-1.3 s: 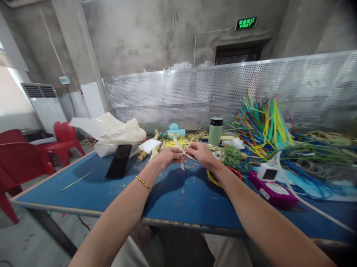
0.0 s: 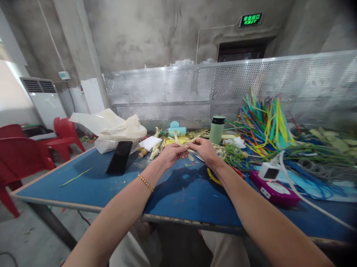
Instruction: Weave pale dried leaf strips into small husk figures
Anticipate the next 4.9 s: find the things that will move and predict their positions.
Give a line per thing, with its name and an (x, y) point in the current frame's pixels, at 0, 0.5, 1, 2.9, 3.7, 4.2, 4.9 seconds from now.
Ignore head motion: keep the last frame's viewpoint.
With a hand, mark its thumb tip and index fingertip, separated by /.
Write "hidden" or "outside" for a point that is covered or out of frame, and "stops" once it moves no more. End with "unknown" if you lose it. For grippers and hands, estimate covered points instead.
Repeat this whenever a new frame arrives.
partly woven pale leaf-strip figure: (186, 148) (186, 149) (184, 145) (171, 142) (170, 145) (166, 156) (172, 148)
left hand: (190, 148)/(188, 150) (187, 148)/(187, 151) (188, 148)/(185, 149) (175, 136)/(171, 141) (179, 142)/(170, 145) (174, 163)/(168, 153) (177, 146)/(174, 149)

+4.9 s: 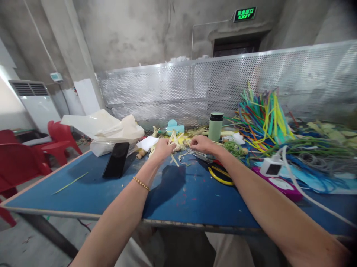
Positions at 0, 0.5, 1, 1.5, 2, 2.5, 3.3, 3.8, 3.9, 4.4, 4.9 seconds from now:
partly woven pale leaf-strip figure: (170, 148) (169, 142) (169, 142) (169, 143) (168, 143) (170, 150) (173, 142) (167, 137) (166, 137) (165, 137) (161, 135)
clump of dried husk scraps: (189, 142) (189, 142) (192, 143) (197, 145) (190, 154) (190, 154) (190, 154) (190, 154) (190, 154) (190, 152) (183, 157)
left hand: (175, 146)/(172, 149) (174, 142)/(171, 147) (174, 142)/(171, 147) (173, 143)/(171, 147) (173, 144)/(169, 148) (177, 150)/(172, 154) (178, 141)/(177, 144) (174, 135)/(171, 140) (171, 134)/(169, 138) (169, 134)/(167, 138) (167, 132)/(164, 136)
right hand: (192, 150)/(191, 152) (192, 140)/(193, 139) (195, 140)/(197, 143) (192, 131)/(197, 135) (189, 140)/(193, 143) (199, 147)/(195, 148) (199, 151)/(197, 153) (195, 142)/(201, 145) (193, 144)/(198, 148) (194, 142)/(202, 145) (180, 152)/(184, 156)

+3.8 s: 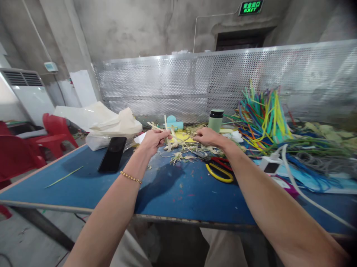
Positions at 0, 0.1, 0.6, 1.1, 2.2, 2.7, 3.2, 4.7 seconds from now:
clump of dried husk scraps: (187, 151) (187, 151) (188, 148) (181, 153) (178, 159) stops
left hand: (172, 131)/(169, 135) (170, 129)/(168, 134) (168, 129)/(166, 133) (165, 127)/(163, 131) (166, 127)/(163, 132) stops
right hand: (194, 138)/(200, 142) (191, 140)/(196, 145) (193, 138)/(201, 142) (178, 148)/(182, 152) (183, 147)/(171, 140) (189, 137)/(188, 139) (184, 145)/(181, 147) (196, 137)/(197, 137)

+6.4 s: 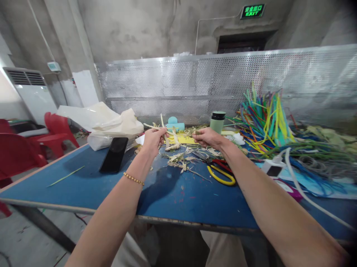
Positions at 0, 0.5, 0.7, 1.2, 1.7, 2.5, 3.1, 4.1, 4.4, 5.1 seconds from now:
partly woven pale leaf-strip figure: (163, 130) (159, 129) (161, 129) (161, 129) (163, 131) (185, 141) (186, 141) (187, 143) (186, 141) (183, 140)
clump of dried husk scraps: (180, 160) (180, 160) (179, 160) (183, 140) hidden hidden hidden hidden hidden hidden
left hand: (169, 128)/(167, 132) (165, 126)/(162, 130) (166, 126)/(163, 131) (167, 126)/(164, 131) (169, 128)/(166, 133) (184, 133)/(187, 142) (190, 143)/(189, 144) (190, 143)/(190, 144) (188, 142)/(187, 143) (187, 137)/(182, 138)
right hand: (189, 138)/(194, 139) (183, 144)/(185, 146) (172, 161)/(178, 158) (184, 141)/(182, 141) (181, 150)/(177, 153) (184, 136)/(189, 141) (186, 136)/(189, 141) (187, 134)/(189, 142) (189, 134)/(190, 142) (181, 141)/(186, 144)

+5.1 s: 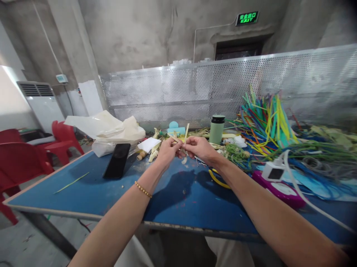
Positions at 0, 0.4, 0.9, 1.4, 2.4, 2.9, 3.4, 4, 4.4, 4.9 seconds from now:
left hand: (187, 142)/(182, 143) (184, 141)/(180, 144) (182, 141)/(179, 143) (183, 144)/(182, 146) (180, 143)/(180, 146) (183, 141)/(183, 145) (186, 146)/(182, 146) (184, 146)/(180, 147) (184, 146)/(183, 147) (183, 151)/(183, 150)

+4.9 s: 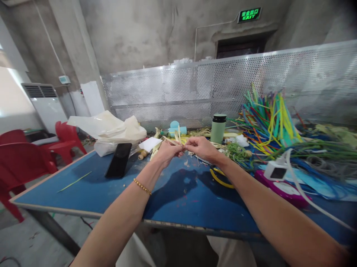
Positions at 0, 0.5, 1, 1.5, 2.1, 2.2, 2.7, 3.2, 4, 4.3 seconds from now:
right hand: (183, 147)/(187, 150) (183, 147)/(187, 151) (187, 141)/(193, 149) (186, 141)/(187, 145) (186, 140)/(191, 144) (186, 140)/(191, 145) (185, 140)/(191, 147) (184, 142)/(190, 148) (184, 143)/(186, 147) (186, 139)/(189, 146)

